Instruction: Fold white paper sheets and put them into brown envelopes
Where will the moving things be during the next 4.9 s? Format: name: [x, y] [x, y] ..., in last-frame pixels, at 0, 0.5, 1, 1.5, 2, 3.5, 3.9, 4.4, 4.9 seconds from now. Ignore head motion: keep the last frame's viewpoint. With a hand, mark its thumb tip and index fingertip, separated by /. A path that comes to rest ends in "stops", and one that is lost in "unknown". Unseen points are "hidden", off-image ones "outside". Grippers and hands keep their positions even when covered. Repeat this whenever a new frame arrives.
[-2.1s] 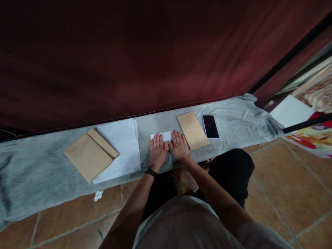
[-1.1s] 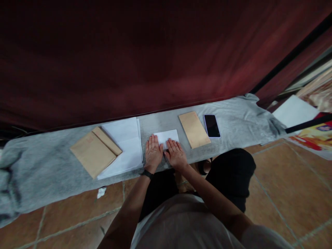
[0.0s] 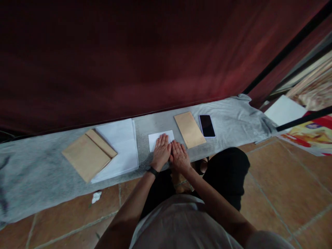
left hand: [169, 145]/[167, 136] [162, 142]/[157, 133] [157, 145]/[154, 136] unknown
right hand: [170, 155]/[171, 143] [169, 155]/[172, 143] [160, 144]/[161, 136] [157, 143]/[156, 135] [164, 143]/[166, 133] [165, 158]/[163, 149] [168, 158]/[168, 147] stops

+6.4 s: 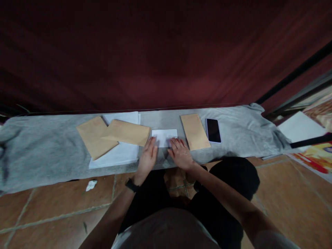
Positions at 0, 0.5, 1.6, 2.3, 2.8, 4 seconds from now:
left hand: [156, 148]/[156, 141] [168, 142]/[163, 132] [161, 145]/[161, 135] [164, 150]/[161, 139] [165, 153]/[165, 142] [159, 158]/[155, 145]
right hand: [169, 151]/[169, 141] [170, 145]/[170, 136] [163, 140]/[163, 133] [167, 141]/[171, 132] [167, 146]/[168, 137] [171, 156]/[175, 145]

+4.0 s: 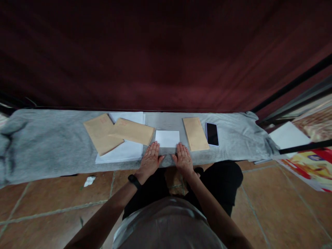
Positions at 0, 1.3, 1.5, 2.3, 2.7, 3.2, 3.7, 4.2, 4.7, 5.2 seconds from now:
brown envelope: [133, 131] [133, 131] [133, 131] [133, 131] [133, 131] [133, 131] [132, 131] [143, 132] [147, 145] [154, 152]
left hand: [162, 157]/[159, 145] [167, 140]/[166, 131] [167, 141]/[164, 132] [164, 152]/[161, 141] [163, 153]/[160, 142] [162, 155]/[158, 145] [150, 145]/[150, 140] [156, 149]/[157, 148] [161, 160]/[162, 143] [161, 160]/[167, 143]
right hand: [173, 155]/[178, 145] [170, 139]/[172, 131] [171, 139]/[174, 132] [171, 142]/[174, 134] [168, 150]/[171, 140] [171, 152]/[176, 142] [172, 152]/[176, 142] [166, 145]/[165, 139] [168, 150]/[163, 147] [179, 153]/[175, 149]

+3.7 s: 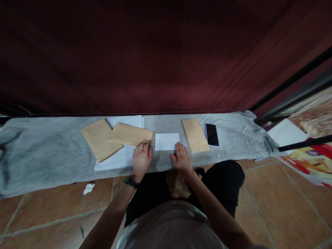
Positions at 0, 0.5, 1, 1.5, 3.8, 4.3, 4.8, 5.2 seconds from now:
brown envelope: [131, 136] [142, 136] [146, 149] [154, 156] [161, 164] [159, 159] [160, 160] [158, 157]
left hand: [150, 149]/[150, 143] [156, 153]/[157, 152] [161, 164]/[162, 146] [162, 164]/[168, 147] [153, 169]/[164, 153] [152, 168]/[157, 150] [156, 174]/[158, 149] [155, 167]/[157, 147]
right hand: [172, 155]/[176, 145] [166, 148]/[165, 142] [168, 154]/[163, 150] [179, 156]/[176, 152] [172, 172]/[169, 165] [180, 155]/[181, 154] [181, 150]/[179, 154] unknown

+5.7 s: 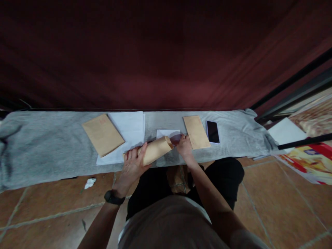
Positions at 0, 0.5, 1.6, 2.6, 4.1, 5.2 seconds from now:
folded white paper: [171, 136] [172, 136] [175, 145] hidden hidden hidden
brown envelope: [149, 152] [143, 154] [148, 154] [157, 155] [161, 142] [169, 130]
left hand: [150, 162]/[146, 143] [145, 163]/[138, 146] [148, 165]/[144, 147] [158, 166]/[155, 146] [157, 158]/[153, 143] [162, 140]/[157, 133]

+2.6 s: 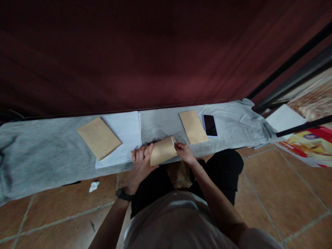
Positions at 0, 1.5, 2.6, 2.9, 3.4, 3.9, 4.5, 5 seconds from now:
brown envelope: [155, 154] [158, 140] [165, 128] stops
left hand: [157, 164]/[152, 145] [155, 156]/[150, 142] [158, 139]/[154, 132] [162, 146]/[158, 137] [161, 147]/[159, 138] [159, 145]/[161, 138] [167, 122]/[168, 116] [170, 133]/[172, 125]
right hand: [173, 147]/[171, 149] [177, 141]/[178, 143] [167, 142]/[168, 145] [164, 143]/[165, 145] [173, 146]/[171, 149] [172, 148]/[169, 143] stops

